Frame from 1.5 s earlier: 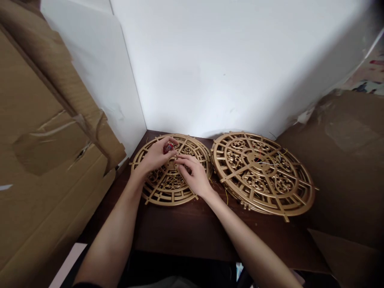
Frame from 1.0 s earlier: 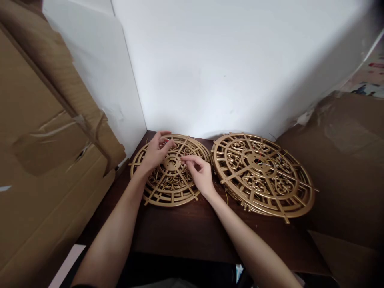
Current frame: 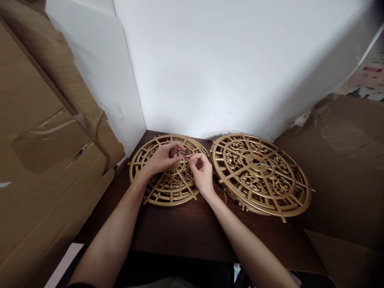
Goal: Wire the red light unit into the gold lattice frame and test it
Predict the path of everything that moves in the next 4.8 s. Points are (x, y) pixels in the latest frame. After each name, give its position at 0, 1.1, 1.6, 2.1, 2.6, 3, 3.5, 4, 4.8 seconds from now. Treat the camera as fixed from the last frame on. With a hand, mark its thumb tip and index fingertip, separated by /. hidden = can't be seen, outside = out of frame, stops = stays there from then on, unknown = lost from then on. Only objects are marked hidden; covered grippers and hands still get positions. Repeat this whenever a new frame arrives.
left hand: (182, 157)/(185, 152) (186, 160)/(190, 154) (184, 158)/(188, 151) (185, 158)/(188, 150) (181, 147)/(183, 149) (183, 154)/(184, 154) (186, 160)/(187, 158) stops
right hand: (190, 160)/(191, 161) (188, 159)/(190, 156) (188, 159)/(190, 155) (187, 159)/(186, 159) (181, 164)/(182, 158) (181, 164)/(187, 154) (183, 162)/(186, 159) (186, 159)/(187, 160) (184, 162)/(188, 159)

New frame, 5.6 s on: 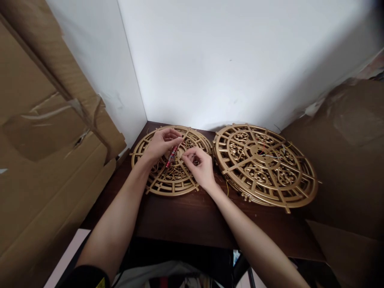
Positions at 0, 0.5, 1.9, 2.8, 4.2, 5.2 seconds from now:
small red cylindrical light unit: (172, 155) (173, 149) (178, 152) (179, 151) (167, 152) (157, 158)
left hand: (185, 140)/(180, 139) (174, 132)/(171, 133) (175, 134)/(170, 136) (174, 134)/(169, 136) (177, 134)/(171, 135) (179, 146)/(183, 146)
right hand: (184, 157)/(183, 158) (177, 163)/(178, 165) (184, 160)/(183, 165) (186, 161)/(185, 166) (190, 151)/(184, 150) (190, 152)/(186, 147)

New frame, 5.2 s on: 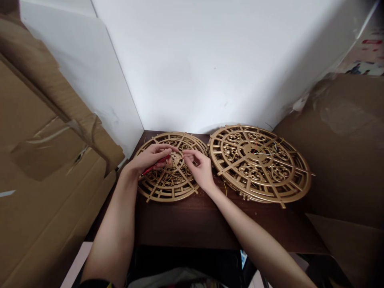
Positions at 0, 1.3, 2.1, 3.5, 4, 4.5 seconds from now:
small red cylindrical light unit: (155, 166) (166, 159) (167, 158) (168, 155) stops
left hand: (174, 153)/(179, 152) (169, 164)/(177, 166) (174, 161)/(177, 164) (170, 158)/(174, 159) stops

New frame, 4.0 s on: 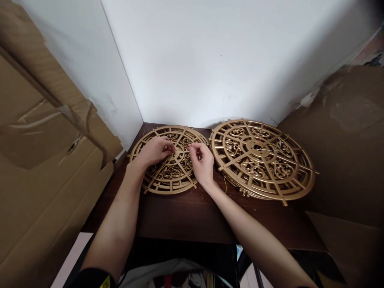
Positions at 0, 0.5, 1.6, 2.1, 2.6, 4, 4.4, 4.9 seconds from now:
small red cylindrical light unit: (168, 149) (170, 149) (169, 155) (169, 153) (162, 138) (171, 163) stops
left hand: (171, 152)/(175, 154) (172, 151)/(175, 153) (176, 161)/(179, 161) (174, 160)/(177, 162) (174, 139)/(172, 141) (189, 144)/(188, 146) (186, 141)/(184, 145) (182, 140)/(181, 141)
right hand: (193, 148)/(189, 148) (192, 149)/(188, 148) (191, 149)/(187, 150) (191, 150)/(186, 150) (183, 156)/(178, 156) (186, 150)/(185, 153) stops

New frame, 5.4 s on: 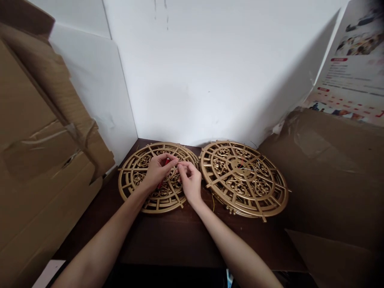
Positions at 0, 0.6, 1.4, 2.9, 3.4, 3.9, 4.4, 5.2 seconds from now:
small red cylindrical light unit: (164, 172) (163, 173) (163, 173) (163, 172) (162, 172) (163, 174) (163, 173) (153, 156)
left hand: (180, 160)/(178, 162) (180, 160)/(177, 160) (180, 162)/(177, 159) (179, 162)/(177, 161) (179, 162)/(177, 159) (180, 163)/(178, 161) (180, 163)/(178, 158) (152, 149)/(149, 144)

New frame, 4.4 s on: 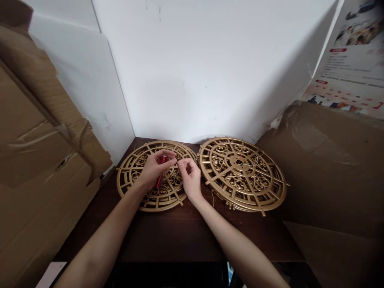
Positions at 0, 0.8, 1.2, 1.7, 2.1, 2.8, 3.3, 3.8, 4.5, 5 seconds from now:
small red cylindrical light unit: (161, 172) (151, 155) (161, 175) (166, 175) (165, 170) (168, 170) stops
left hand: (178, 161)/(176, 156) (150, 148)/(146, 143) (174, 156)/(172, 155) (178, 163)/(178, 160) (176, 159)/(175, 156) (180, 165)/(176, 159) (180, 165)/(178, 160) (177, 165)/(176, 163) (178, 165)/(177, 163) (178, 166)/(177, 160)

